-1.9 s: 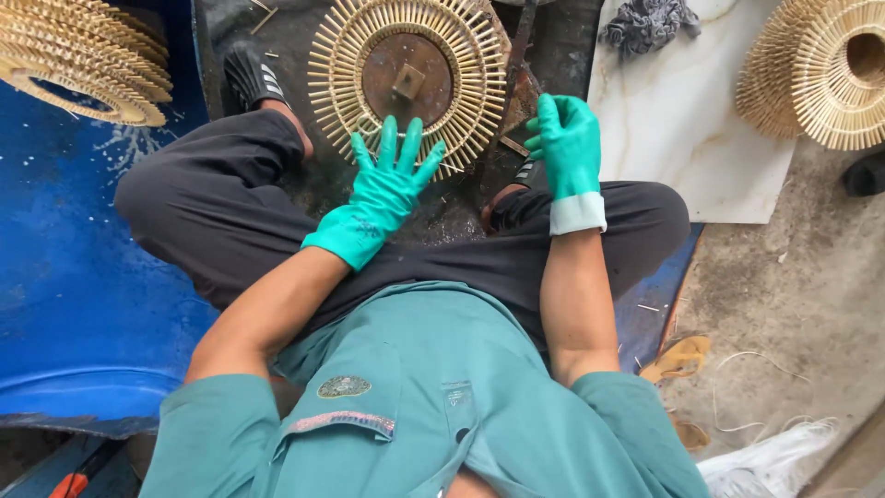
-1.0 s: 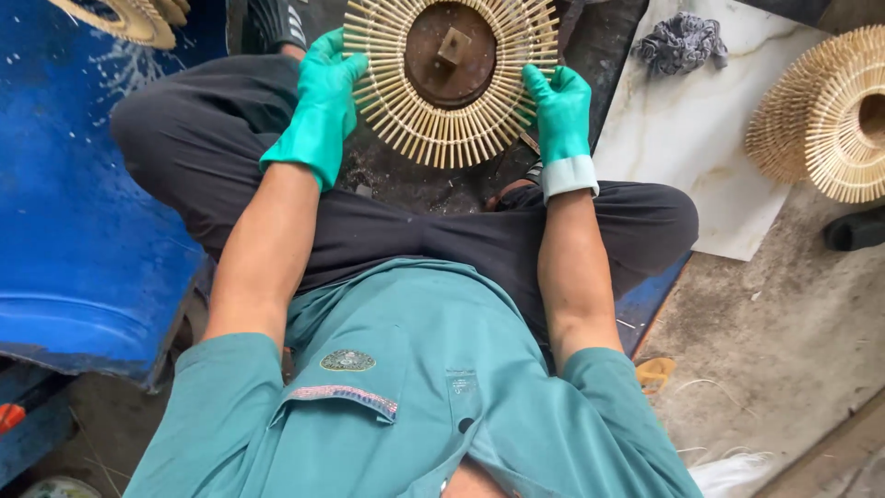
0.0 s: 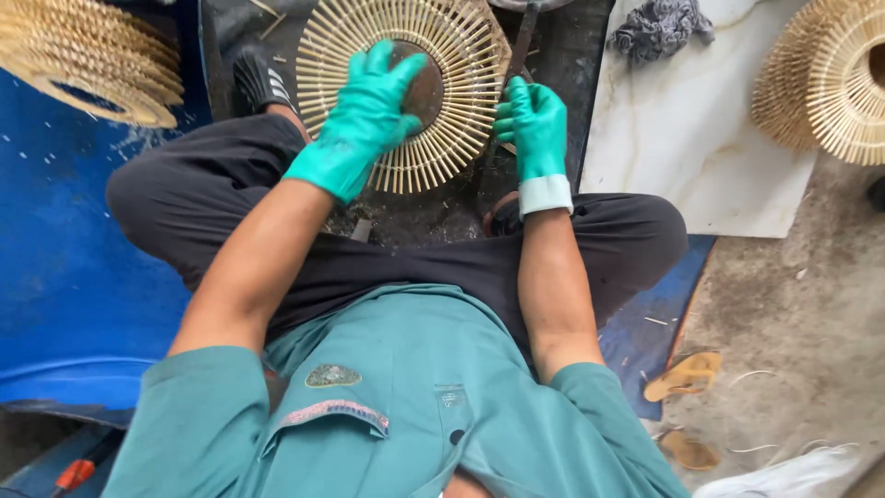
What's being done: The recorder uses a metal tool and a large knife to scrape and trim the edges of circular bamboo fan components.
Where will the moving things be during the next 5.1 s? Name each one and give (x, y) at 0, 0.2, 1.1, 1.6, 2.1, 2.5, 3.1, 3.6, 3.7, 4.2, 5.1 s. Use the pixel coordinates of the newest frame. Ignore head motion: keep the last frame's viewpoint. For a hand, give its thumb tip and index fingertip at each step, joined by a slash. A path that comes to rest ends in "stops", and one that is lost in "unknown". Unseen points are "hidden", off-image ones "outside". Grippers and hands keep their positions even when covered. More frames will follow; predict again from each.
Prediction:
round spoked bamboo piece on a wooden disc: (401, 86) (393, 89) (409, 87) (421, 101) (395, 101) (425, 85) (431, 90) (426, 102) (425, 106) (391, 130) (391, 130)
large dark knife: (519, 58) (519, 58) (519, 58) (519, 58) (518, 92) (575, 110) (570, 132) (580, 125) (607, 103) (540, 108) (504, 266)
flat bamboo stick: (509, 148) (509, 148) (509, 148) (509, 148) (509, 148) (509, 148) (578, 153) (586, 134) (604, 119) (436, 211) outside
left hand: (406, 136)/(418, 61) (398, 113)/(397, 66) (240, 50)/(325, 43) (337, 88)/(308, 64) (406, 129)/(377, 54) (434, 129)/(412, 50) (437, 135)/(416, 56) (436, 148)/(420, 69) (435, 146)/(420, 67) (467, 175)/(460, 138) (446, 221)/(445, 203)
right hand: (516, 80)/(507, 96) (527, 74)/(517, 86) (535, 78)/(507, 79) (558, 92)/(558, 86) (507, 118)/(533, 104) (534, 140)/(536, 137) (540, 152)/(534, 166) (549, 160)/(548, 166) (568, 147)/(565, 152) (530, 122)/(524, 129) (510, 168)/(489, 147)

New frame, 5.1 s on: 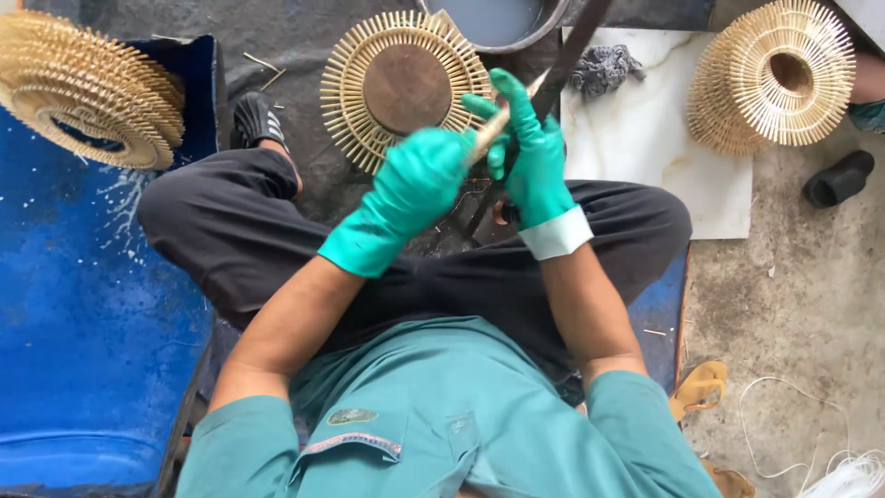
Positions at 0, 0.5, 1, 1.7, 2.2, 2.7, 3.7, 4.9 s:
round spoked bamboo piece on a wooden disc: (407, 90) (407, 90) (406, 105) (396, 116) (393, 118) (392, 118) (397, 119) (399, 124)
large dark knife: (550, 86) (457, 132) (532, 88) (539, 97) (536, 104) (549, 102) (560, 99) (535, 109)
flat bamboo stick: (501, 119) (448, 141) (486, 117) (510, 120) (501, 113) (513, 110) (537, 103) (508, 117)
left hand: (459, 153)/(460, 132) (461, 138)/(460, 105) (436, 136)/(411, 74) (405, 151)/(405, 77) (419, 137)/(394, 80) (409, 143)/(404, 85) (428, 140)/(403, 91) (425, 144)/(405, 92)
right hand: (520, 90)/(497, 82) (470, 184)/(462, 183) (507, 130)/(507, 135) (518, 130)/(527, 134) (512, 124)/(523, 132) (521, 122)/(528, 129) (552, 122)/(545, 113) (515, 120)/(538, 108)

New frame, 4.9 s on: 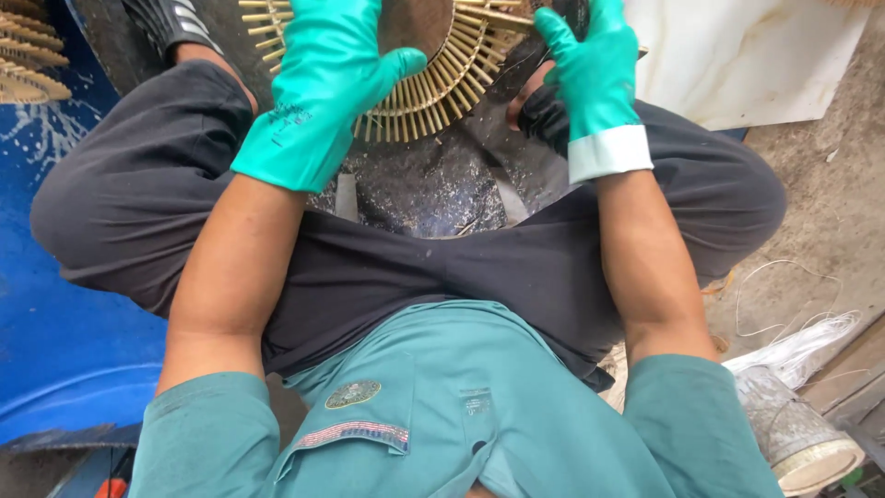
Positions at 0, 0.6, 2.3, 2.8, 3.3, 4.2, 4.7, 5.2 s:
large dark knife: (574, 17) (687, 137) (683, 64) (611, 26) (571, 101) (519, 161) (584, 13) (583, 1)
flat bamboo stick: (532, 25) (525, 81) (525, 49) (543, 17) (527, 103) (496, 173) (534, 30) (536, 4)
right hand: (545, 14)/outside (553, 64)/(555, 41) (559, 32)/(565, 16) (571, 6)/(586, 13) (553, 90)/(549, 90) (511, 148)/(504, 114) (544, 18)/outside outside

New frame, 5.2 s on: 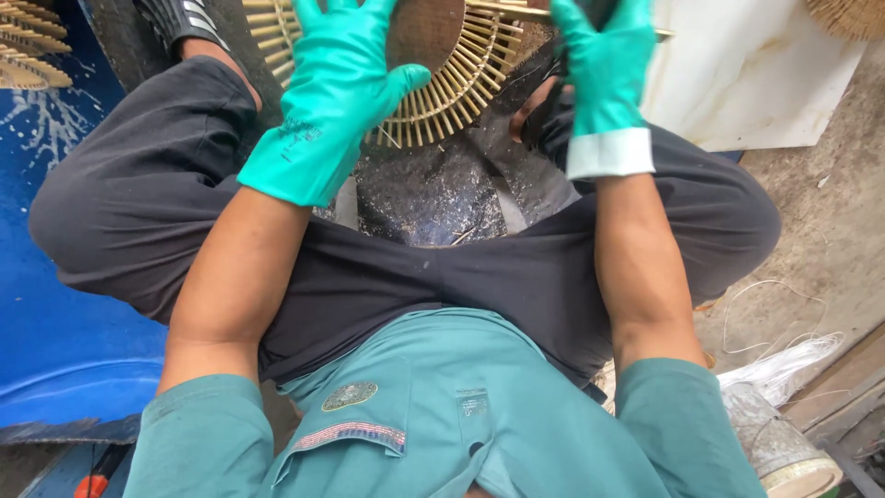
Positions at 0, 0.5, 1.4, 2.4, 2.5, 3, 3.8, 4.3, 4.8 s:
large dark knife: (595, 14) (723, 16) (700, 45) (688, 30) (696, 24) (697, 32) (714, 52) (625, 10) (615, 17)
flat bamboo stick: (548, 15) (585, 21) (511, 56) (535, 31) (529, 25) (534, 29) (561, 34) (571, 22) (540, 41)
left hand: (420, 69)/outside (416, 56)/outside (384, 62)/outside (413, 55)/outside (411, 58)/outside (403, 71)/outside (398, 76)/outside (414, 84)/outside (412, 73)/outside
right hand: (568, 2)/outside outside (550, 40)/(568, 24) (585, 14)/(613, 13) (577, 12)/(606, 15) (579, 21)/(608, 11) (613, 25)/(641, 15) (583, 7)/(608, 7) (559, 29)/(577, 31)

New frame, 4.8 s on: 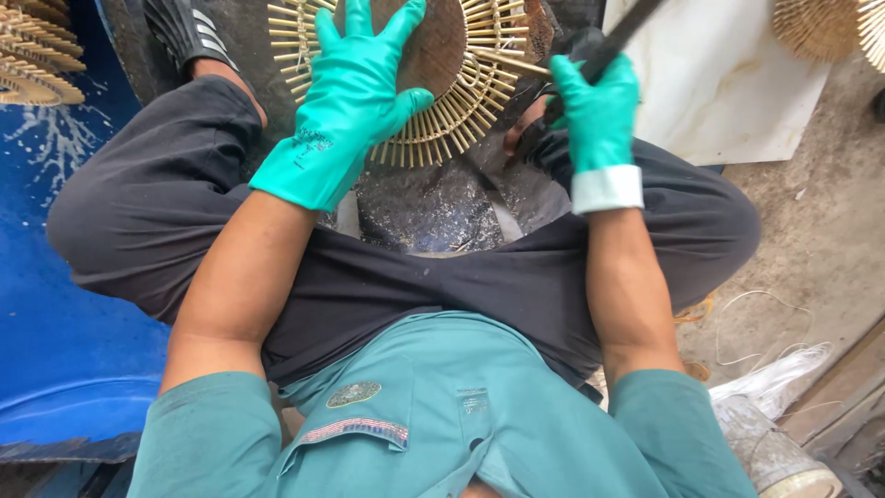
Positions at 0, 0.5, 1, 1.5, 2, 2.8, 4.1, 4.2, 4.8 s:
round spoked bamboo piece on a wooden disc: (398, 47) (396, 46) (406, 53) (440, 71) (437, 84) (442, 87) (596, 138) (584, 119) (429, 115)
large dark knife: (608, 48) (583, 47) (590, 118) (583, 86) (561, 41) stops
flat bamboo stick: (539, 71) (532, 69) (569, 81) (565, 65) hidden hidden hidden hidden hidden
left hand: (422, 100)/outside (418, 101)/(411, 1) (407, 76)/outside (343, 46)/(328, 41) (344, 82)/(309, 62) (437, 94)/outside (607, 162)/(606, 120) (601, 132)/(598, 102) (441, 139)/(435, 75)
right hand: (557, 59)/(573, 61) (542, 56)/(561, 50) (588, 92)/(571, 101) (582, 64)/(568, 75) (555, 74)/(572, 50) outside (597, 86)/(573, 76) (599, 86)/(571, 77) (528, 100)/(561, 94)

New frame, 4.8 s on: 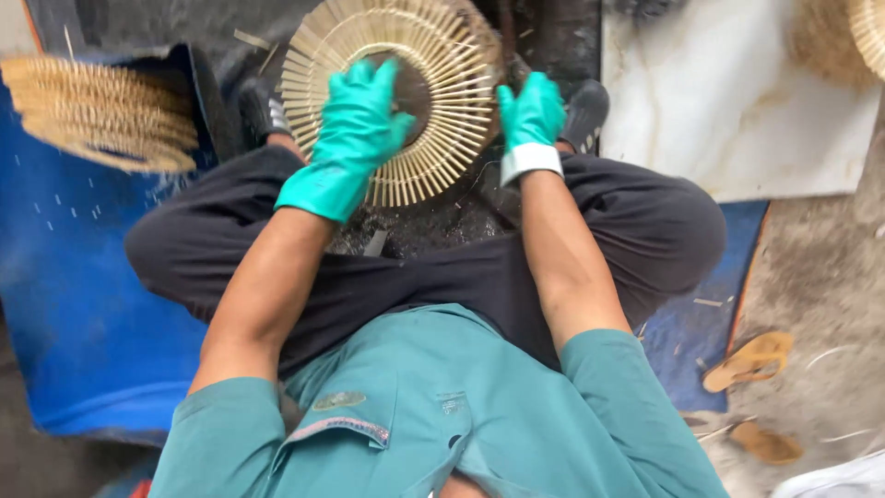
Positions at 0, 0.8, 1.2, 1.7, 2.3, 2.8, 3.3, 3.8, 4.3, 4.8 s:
round spoked bamboo piece on a wooden disc: (390, 97) (387, 72) (380, 76) (389, 69) (392, 64) (398, 63) (401, 62) (400, 54) (407, 49) (408, 47)
large dark knife: (509, 39) (555, 55) (511, 117) (504, 157) (501, 153) (505, 165) (508, 158) stops
left hand: (405, 120)/(391, 60) (412, 126)/(372, 30) (417, 112)/(396, 23) (420, 103)/(412, 38) (433, 96)/(436, 21) (431, 97)/(430, 14) (438, 91)/(432, 0) (436, 90)/(434, 5) (437, 90)/outside (444, 90)/outside
right hand: (500, 89)/(532, 81) (557, 60)/(568, 37) (540, 139)/(540, 109) (505, 152)/(514, 125) (503, 150)/(514, 123) (510, 148)/(521, 121) (506, 146)/(514, 121) (506, 142)/(516, 117) (510, 142)/(519, 116) (515, 140)/(527, 114)

